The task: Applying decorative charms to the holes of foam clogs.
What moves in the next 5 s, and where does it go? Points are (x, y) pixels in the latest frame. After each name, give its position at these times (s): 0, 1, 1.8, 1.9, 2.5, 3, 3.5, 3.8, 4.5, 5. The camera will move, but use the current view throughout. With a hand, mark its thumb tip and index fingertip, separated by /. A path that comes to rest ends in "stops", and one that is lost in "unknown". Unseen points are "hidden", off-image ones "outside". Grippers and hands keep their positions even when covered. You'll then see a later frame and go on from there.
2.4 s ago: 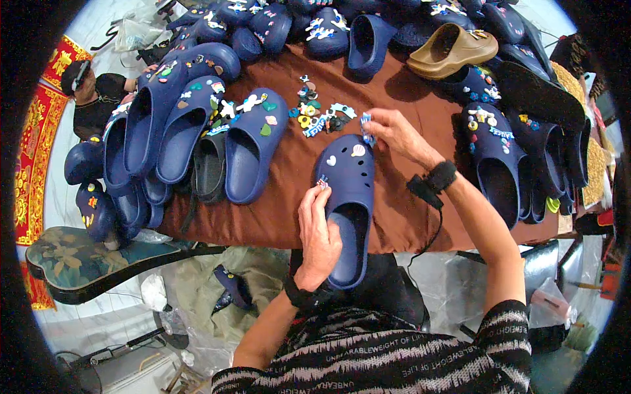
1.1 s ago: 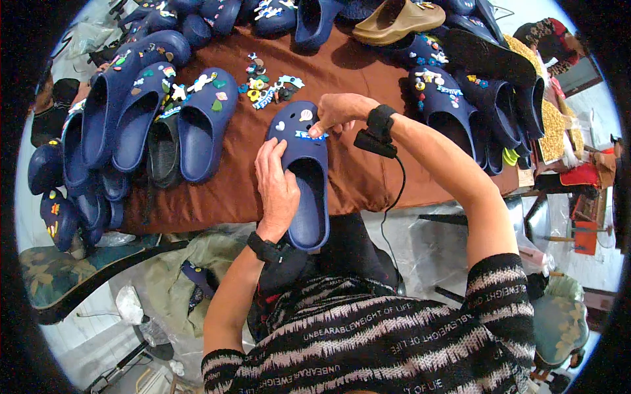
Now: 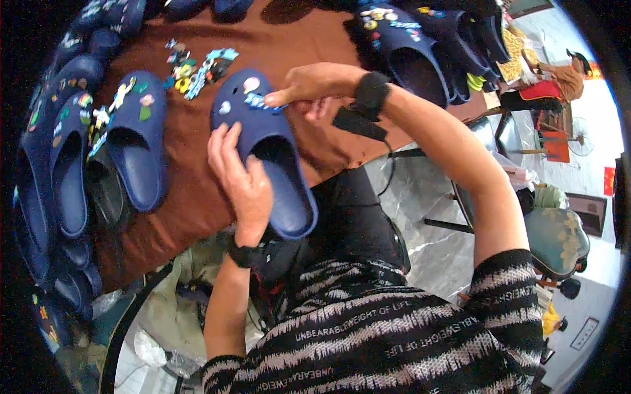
right hand: (258, 101)/(304, 112) (251, 104)/(271, 118) (252, 105)/(270, 112) (249, 103)/(267, 107) (253, 102)/(273, 109) (251, 105)/(271, 112) (268, 96)/(286, 108) (270, 73)/(282, 82) (175, 78)/(167, 54) (181, 94)/(171, 79)

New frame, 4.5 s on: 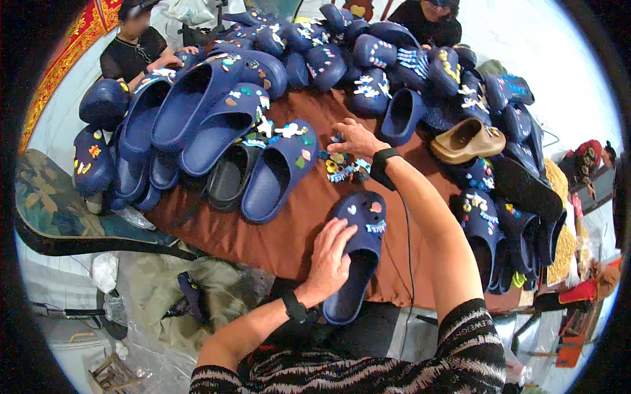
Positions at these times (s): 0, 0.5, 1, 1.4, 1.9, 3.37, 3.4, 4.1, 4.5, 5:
small white figure charm: (341, 129) (341, 129) (341, 129) (333, 140) hidden (384, 199) (384, 200) (368, 186) stops
left hand: (343, 255)/(353, 227) (345, 256)/(356, 228) (344, 255)/(355, 228) (345, 256)/(356, 229) (344, 256)/(354, 228) (346, 249)/(336, 214) (346, 249)/(335, 213) (348, 249)/(335, 215) (343, 229)/(339, 217) (342, 225)/(342, 218)
right hand: (327, 152)/(332, 129) (322, 166)/(322, 148) (365, 149)/(367, 147) (339, 145)/(328, 137) (367, 138)/(372, 141) (384, 202)/(385, 201) (383, 202)/(384, 202) (368, 189)/(373, 193) stops

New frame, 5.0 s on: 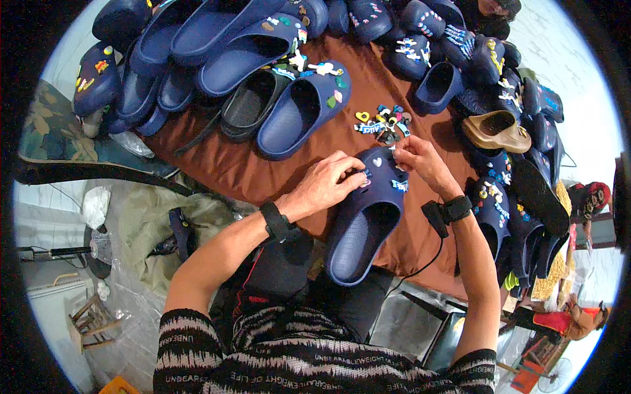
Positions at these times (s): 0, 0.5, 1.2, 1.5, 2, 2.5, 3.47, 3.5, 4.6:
small white figure charm: (393, 148) (391, 149) (388, 157) (387, 159) (387, 157) (391, 155) (386, 157) (386, 157) hidden
left hand: (360, 178)/(360, 171) (367, 220)/(364, 178) (359, 212)/(364, 180) (361, 211)/(364, 179) (360, 211)/(364, 178) (363, 210)/(368, 178) (356, 212)/(362, 181) (356, 211)/(362, 180) (357, 205)/(362, 176)
right hand: (394, 151)/(398, 155) (393, 150)/(396, 155) (390, 157)/(391, 154) (389, 159)/(394, 152) (387, 158)/(396, 163) (394, 155)/(400, 161) (384, 162)/(384, 154) (384, 160)/(382, 153) (372, 134)/(376, 137)

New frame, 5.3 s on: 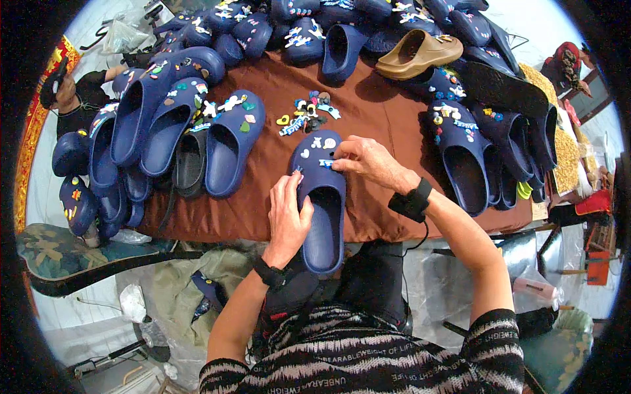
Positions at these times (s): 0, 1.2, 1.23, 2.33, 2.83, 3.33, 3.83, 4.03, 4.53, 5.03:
green and white charm: hidden (322, 122) (323, 122) (335, 140) (329, 152) stops
round white charm: hidden hidden hidden hidden hidden hidden hidden hidden (311, 123) (329, 119)
right hand: (335, 167)/(339, 160) (325, 130)/(325, 121) (326, 128)/(327, 120) (339, 140)/(339, 145) (331, 151)/(340, 154) (333, 152)/(353, 150) (334, 156)/(354, 153) (331, 139)/(346, 141) (320, 128)/(318, 119) (335, 119)/(338, 126)

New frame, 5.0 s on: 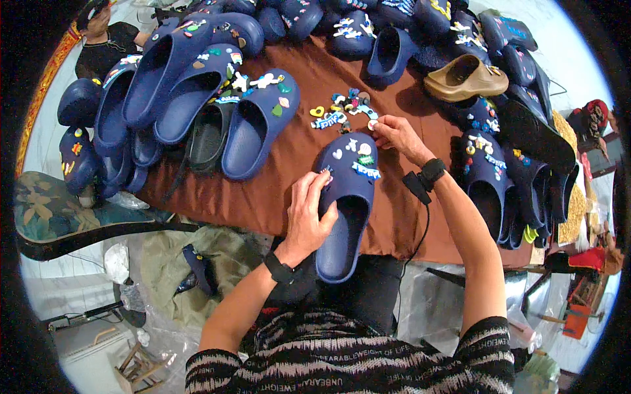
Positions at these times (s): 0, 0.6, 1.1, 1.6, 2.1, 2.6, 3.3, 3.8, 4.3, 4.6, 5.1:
navy foam clog with heart charm: (345, 203) (344, 203) (346, 203) (346, 202) (345, 202) (346, 204) (371, 199) stops
round white charm: (373, 125) (377, 184) (374, 183) (370, 184) (371, 183) (382, 175) stops
left hand: (333, 204)/(326, 173) (330, 201)/(325, 172) (331, 202)/(326, 172) (331, 202)/(325, 172) (333, 203)/(322, 172) (340, 205)/(323, 176) (349, 205)/(349, 188) (338, 199)/(348, 189) (340, 201)/(347, 191) (342, 201)/(350, 192) (344, 204)/(356, 196)
right hand: (372, 123)/(372, 131) (380, 177)/(377, 190) (370, 182)/(380, 192) (366, 186)/(379, 192) (370, 184)/(383, 193) (367, 216)/(381, 200) (397, 201)/(398, 189) stops

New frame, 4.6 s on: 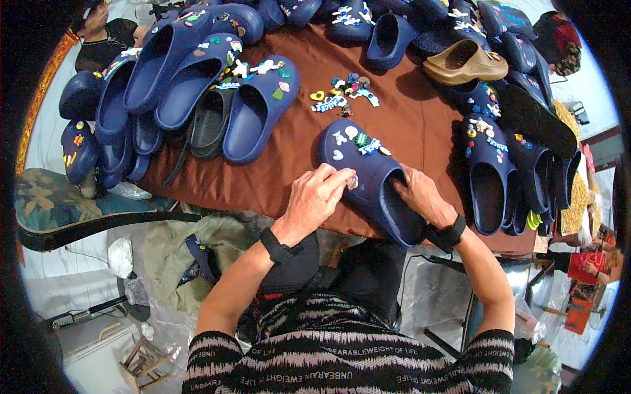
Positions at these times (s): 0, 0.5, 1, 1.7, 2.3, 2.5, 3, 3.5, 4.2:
navy foam clog with heart charm: (370, 181) (370, 181) (370, 182) (340, 193) (233, 86) (249, 80) (258, 92) (305, 148) (275, 73)
left hand: (343, 182)/(350, 173) (345, 186)/(357, 177) (341, 191)/(350, 177) (317, 204)/(313, 173) (206, 91)/(204, 58) (203, 94)/(215, 56) (208, 98)/(212, 74) (257, 139)/(262, 116) (229, 109)/(227, 83)

